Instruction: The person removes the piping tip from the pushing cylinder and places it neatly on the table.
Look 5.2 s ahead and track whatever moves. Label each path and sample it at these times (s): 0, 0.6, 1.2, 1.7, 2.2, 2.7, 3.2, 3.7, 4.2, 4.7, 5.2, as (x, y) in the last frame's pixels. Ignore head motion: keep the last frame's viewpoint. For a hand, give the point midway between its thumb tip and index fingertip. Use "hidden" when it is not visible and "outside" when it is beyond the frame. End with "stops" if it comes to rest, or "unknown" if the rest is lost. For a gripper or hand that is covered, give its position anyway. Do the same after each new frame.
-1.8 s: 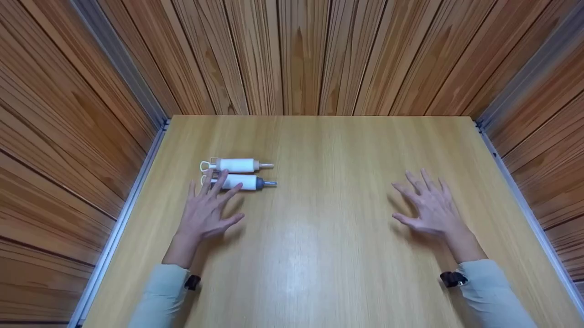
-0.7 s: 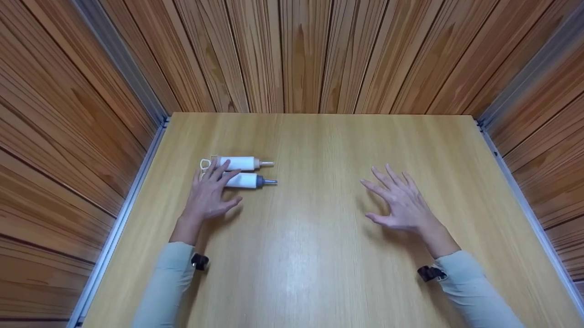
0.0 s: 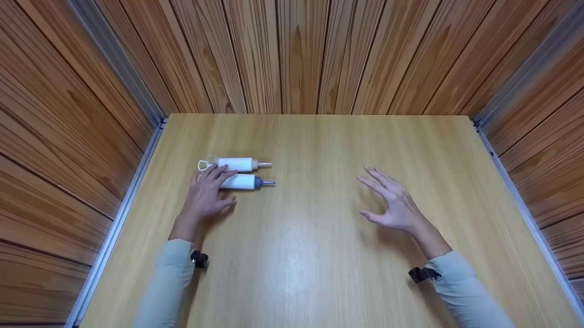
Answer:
white piping cylinder with blue-gray plunger end: (236, 181) (236, 181) (237, 186) (238, 185) (241, 184) (248, 181) (258, 177) (271, 177) (283, 176) (294, 177) (304, 178)
blue-gray piping tip with screw collar: (263, 182) (263, 182) (264, 183) (264, 183) (269, 181) (277, 178) (287, 174) (302, 173) (315, 175) (326, 177) (335, 179)
left hand: (240, 185) (241, 188) (238, 188) (239, 187) (241, 186) (249, 183) (259, 180) (272, 177) (284, 178) (295, 179) (303, 180)
right hand: (364, 195) (366, 191) (370, 186) (373, 182) (369, 181) (368, 177) (360, 176) (354, 176) (348, 179) (342, 179) (338, 180)

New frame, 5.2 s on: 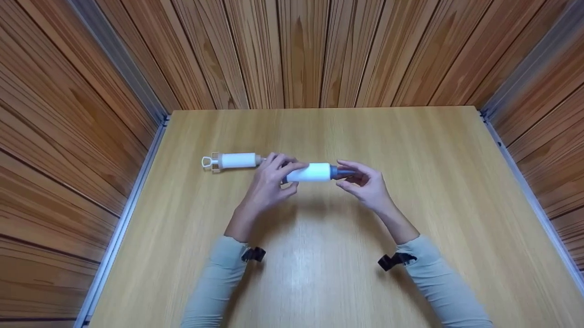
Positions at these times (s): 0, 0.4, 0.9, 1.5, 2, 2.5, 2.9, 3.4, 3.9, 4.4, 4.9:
white piping cylinder with blue-gray plunger end: (308, 172) (310, 175) (308, 179) (312, 180) (312, 182) stops
blue-gray piping tip with screw collar: (339, 172) (342, 175) (341, 178) (345, 179) (345, 182) (346, 186) (346, 188) (346, 184) stops
left hand: (307, 174) (311, 176) (314, 182) (310, 182) (315, 185) stops
right hand: (342, 173) (341, 176) (340, 178) (343, 179) (342, 182) (343, 187) (343, 189) (344, 183) stops

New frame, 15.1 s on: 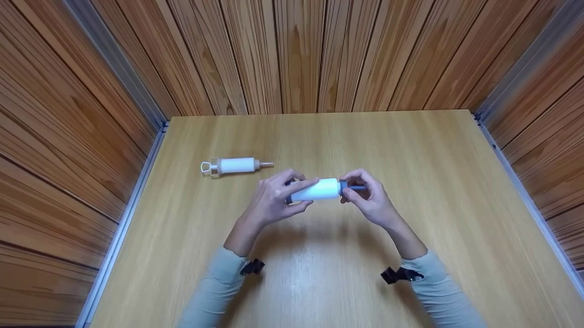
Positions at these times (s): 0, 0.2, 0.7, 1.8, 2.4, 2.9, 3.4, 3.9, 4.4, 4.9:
white piping cylinder with blue-gray plunger end: (315, 190) (315, 189) (316, 190) (316, 190) (313, 188) (313, 188) (314, 184) (316, 177) (312, 176) (310, 181)
blue-gray piping tip with screw collar: (349, 187) (348, 187) (349, 187) (350, 188) (350, 187) (351, 185) (358, 185) stops
left hand: (319, 192) (319, 192) (319, 193) (320, 193) (318, 191) (317, 191) (318, 186) (319, 179) (316, 178) (314, 183)
right hand: (347, 187) (347, 188) (348, 186) (348, 187) (350, 189) (358, 188) (366, 188) stops

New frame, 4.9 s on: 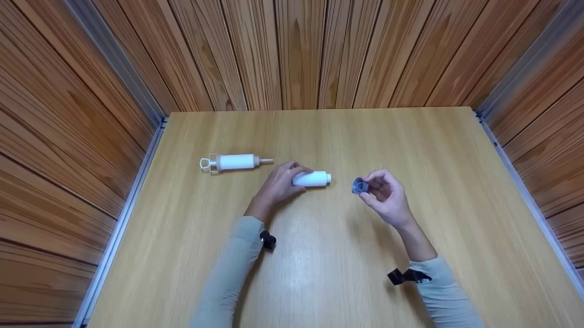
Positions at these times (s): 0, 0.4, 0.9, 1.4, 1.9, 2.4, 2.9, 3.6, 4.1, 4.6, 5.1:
blue-gray piping tip with screw collar: (360, 186) (361, 186) (360, 186) (361, 180) (355, 178) (348, 173) (340, 173) (331, 177) (329, 177) (326, 175) (326, 173)
left hand: (313, 180) (312, 180) (313, 181) (314, 178) (308, 172) (313, 168) (322, 173) (329, 177) (329, 177) (325, 175) (325, 173)
right hand: (368, 189) (368, 189) (368, 190) (366, 183) (359, 180) (352, 175) (343, 175) (334, 177) (331, 177) (339, 176) (340, 177)

